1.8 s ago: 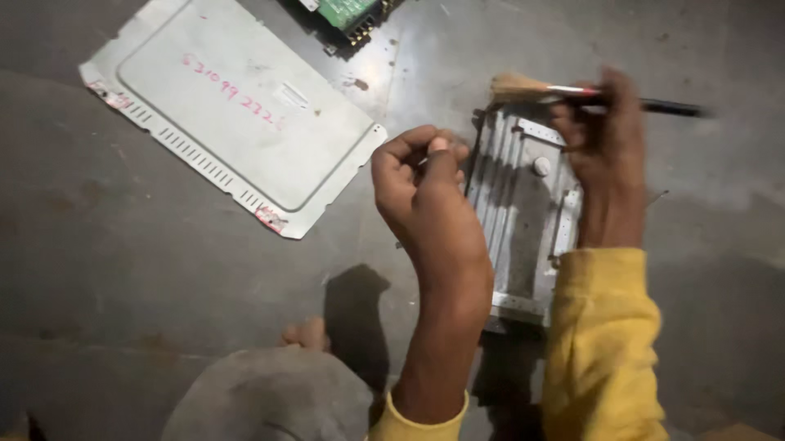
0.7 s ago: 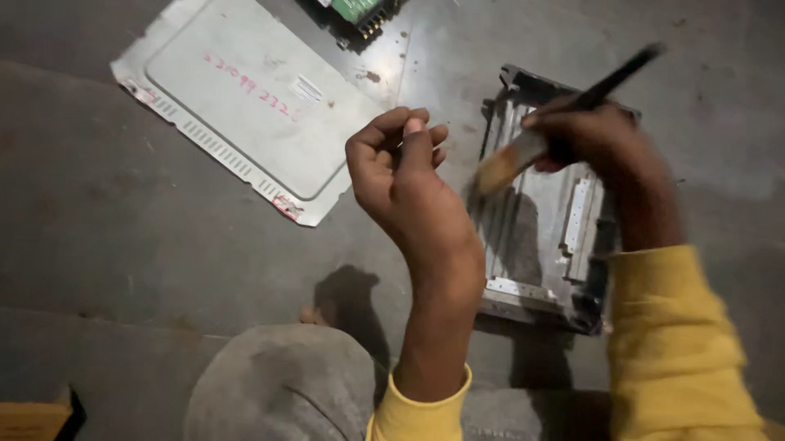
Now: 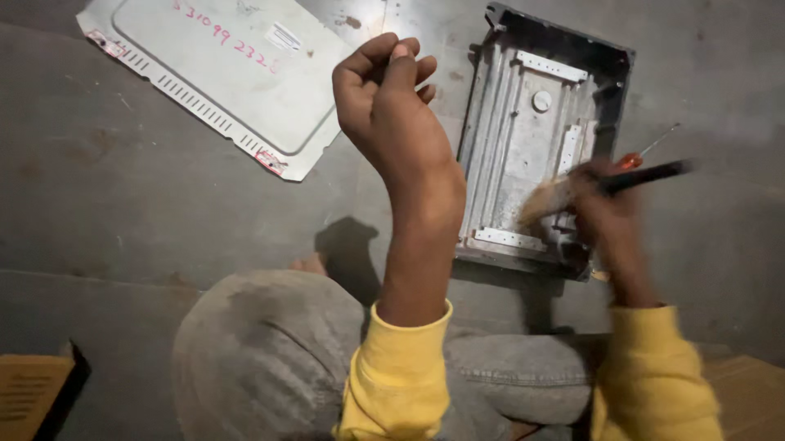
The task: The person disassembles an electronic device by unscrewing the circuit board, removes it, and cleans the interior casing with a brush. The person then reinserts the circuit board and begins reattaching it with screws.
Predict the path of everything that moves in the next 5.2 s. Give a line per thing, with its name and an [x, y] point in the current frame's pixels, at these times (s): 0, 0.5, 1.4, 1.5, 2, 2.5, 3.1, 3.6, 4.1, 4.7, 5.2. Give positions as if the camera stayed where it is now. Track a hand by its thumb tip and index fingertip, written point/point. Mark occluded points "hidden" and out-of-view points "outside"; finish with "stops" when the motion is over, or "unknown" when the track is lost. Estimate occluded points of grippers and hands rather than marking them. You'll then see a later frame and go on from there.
paintbrush with black handle: [595, 187] [524, 217] [546, 224] [604, 198] [670, 201] [605, 195] [667, 81] [583, 51] [582, 64] [554, 186] [727, 204]
left hand: [399, 55]/[390, 43] [405, 55]/[398, 43] [486, 67]/[481, 68] [480, 64]/[474, 67] [488, 67]/[484, 66] [488, 67]/[485, 65] [481, 53]/[480, 57] [470, 54]/[470, 58] [438, 42]/[440, 43] [429, 56]/[422, 45] [451, 103]/[435, 101]
right hand: [573, 178]/[570, 180] [499, 202]/[498, 203] [543, 235]/[521, 211] [575, 218]/[560, 198] [624, 192]/[614, 185] [588, 188]/[584, 171] [643, 70]/[646, 60] [598, 35]/[597, 34] [549, 57]/[538, 70] [541, 203]/[531, 205] [706, 209]/[722, 202]

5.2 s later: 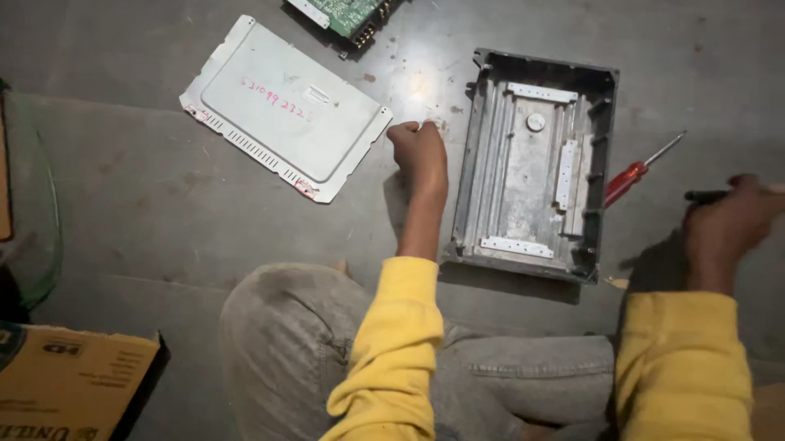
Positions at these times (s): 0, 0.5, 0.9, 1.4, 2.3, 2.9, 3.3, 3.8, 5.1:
paintbrush with black handle: [738, 195] [684, 186] [685, 189] [696, 179] [695, 117] [449, 182] [526, 125] [478, 144] [527, 10]
circuit board: [346, 10] [346, 10] outside outside [406, 95] [432, 92] [420, 96] [425, 87] [421, 81]
left hand: [427, 127]/[417, 128] [414, 99]/[425, 115] [353, 3]/[298, 23] outside [360, 64]/[369, 44] [402, 68]/[414, 31] [405, 68]/[403, 35] [402, 53]/[411, 22] [383, 31]/[402, 16]
right hand: [717, 203]/[733, 194] [697, 171]/[720, 148] [671, 205]/[693, 175] [675, 190]/[703, 178] [733, 129]/[724, 125] [457, 197]/[445, 181] [496, 172]/[493, 168] [482, 170]/[474, 160] [549, 25]/[553, 16]

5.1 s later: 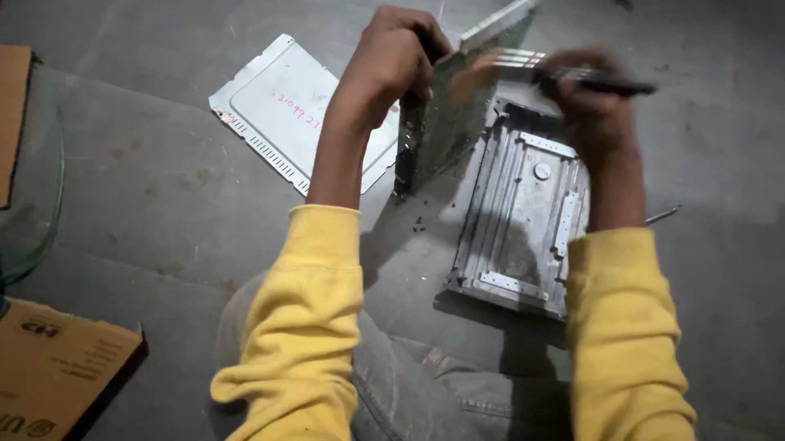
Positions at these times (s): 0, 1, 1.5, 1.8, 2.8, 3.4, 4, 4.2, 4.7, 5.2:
paintbrush with black handle: [546, 74] [498, 107] [542, 128] [496, 146] [512, 107] [558, 79] [517, 97] [565, 159] [688, 238] [675, 247]
circuit board: [451, 104] [435, 73] [432, 80] [426, 81] [431, 85] [432, 80] [438, 80] [449, 88] [463, 91] [562, 121]
left hand: [419, 70]/[438, 60] [406, 53]/[424, 44] [407, 48]/[424, 41] [408, 50]/[424, 43] [407, 56]/[424, 50] [403, 55]/[420, 42] [411, 59]/[427, 40] [419, 70]/[437, 56] [463, 91]/[429, 38] [534, 163]/[550, 147]
right hand: [564, 88]/[568, 81] [534, 102]/[535, 108] [558, 119]/[568, 131] [506, 150]/[511, 152] [553, 116]/[555, 113] [559, 94]/[566, 87] [545, 141]/[551, 127] [578, 181]/[582, 170] [662, 240]/[673, 227] [671, 209]/[607, 203]

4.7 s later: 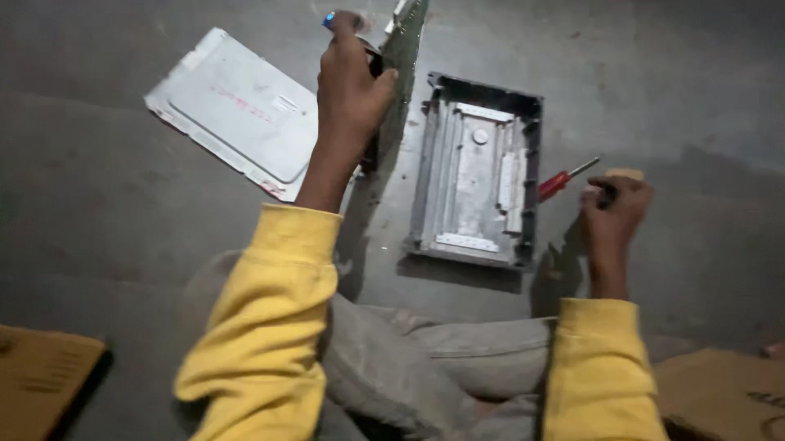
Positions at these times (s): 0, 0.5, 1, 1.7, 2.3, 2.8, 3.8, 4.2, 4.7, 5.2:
paintbrush with black handle: [611, 192] [595, 204] stops
circuit board: [395, 80] [484, 99] [566, 191] [482, 192] [479, 180] [476, 183] [472, 183] stops
red-handled screwdriver: [561, 180] [561, 180] [561, 180] [561, 180] [561, 180] [561, 180] [561, 180] [561, 180] [561, 180] [562, 205]
left hand: [395, 80]/[354, 32] [466, 140]/[477, 124] [528, 242]/[546, 237] [433, 171]/[422, 159] [437, 172]/[417, 154] [428, 167]/[418, 156] [429, 168]/[422, 160] [431, 173]/[420, 161] [431, 173]/[419, 167] [372, 159]/[371, 157]
right hand: [591, 198]/[598, 185] [592, 168]/[540, 170] [624, 188]/[598, 177] [519, 196]/[519, 195] [522, 192]/[537, 165] [519, 198]/[536, 168] [516, 197]/[532, 169] [526, 189]/[532, 165] [567, 185]/[566, 175] [557, 214]/[564, 190]

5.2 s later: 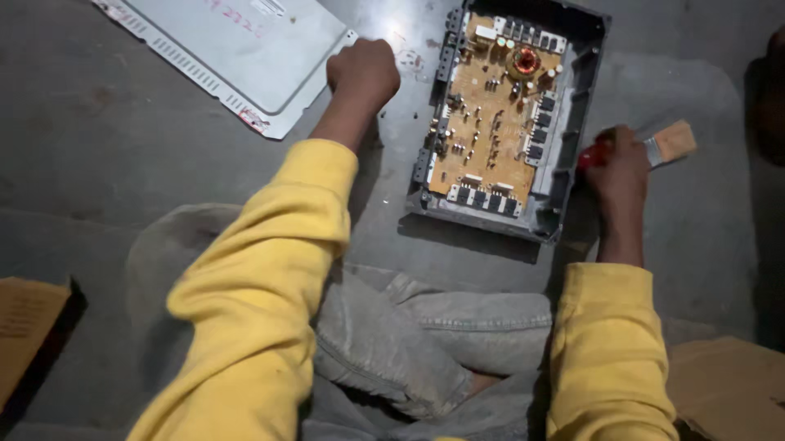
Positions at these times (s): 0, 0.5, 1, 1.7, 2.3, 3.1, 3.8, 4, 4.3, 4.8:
red-handled screwdriver: [604, 152] [662, 129] [654, 126] [699, 137] [701, 167] [651, 135] [644, 108] [643, 120] [643, 113] [647, 115]
small screw: hidden hidden hidden [556, 133] [563, 201] [546, 173] hidden hidden hidden hidden
left hand: [383, 72]/[382, 68] [390, 94]/[396, 87] [472, 72]/[464, 74] [551, 122]/[556, 137] [555, 189]/[564, 191] [545, 210]/[558, 173] [534, 197]/[542, 173] [549, 179]/[564, 150] [558, 161]/[566, 142] [529, 165]/[563, 139]
right hand: [595, 162]/[611, 134] [694, 124]/[715, 112] [734, 147]/[727, 129] outside/[781, 140] [777, 143]/[761, 145] [685, 125]/[711, 124] [603, 127]/[690, 64] [609, 123]/[676, 63] [603, 120]/[672, 68] [615, 109]/[670, 73]

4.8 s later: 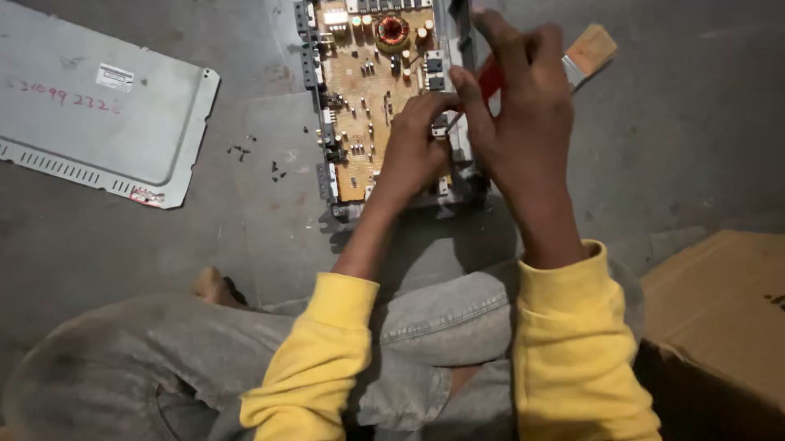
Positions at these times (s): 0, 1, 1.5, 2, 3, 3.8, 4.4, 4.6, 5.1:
left hand: [435, 140]/[457, 102] [444, 150]/[460, 107] [443, 155]/[468, 109] [440, 147]/[467, 107] [461, 126]/[465, 108] [456, 135]/[476, 97] [455, 131]/[471, 92] [460, 131]/[470, 98] [464, 126]/[474, 103]
right hand: [468, 77]/[496, 26] [462, 85]/[481, 21] [501, 79]/[528, 35] [481, 76]/[515, 34] [473, 91]/[503, 19] [481, 53]/[492, 75] outside/[499, 56] outside/[490, 49] [535, 20]/[501, 62]

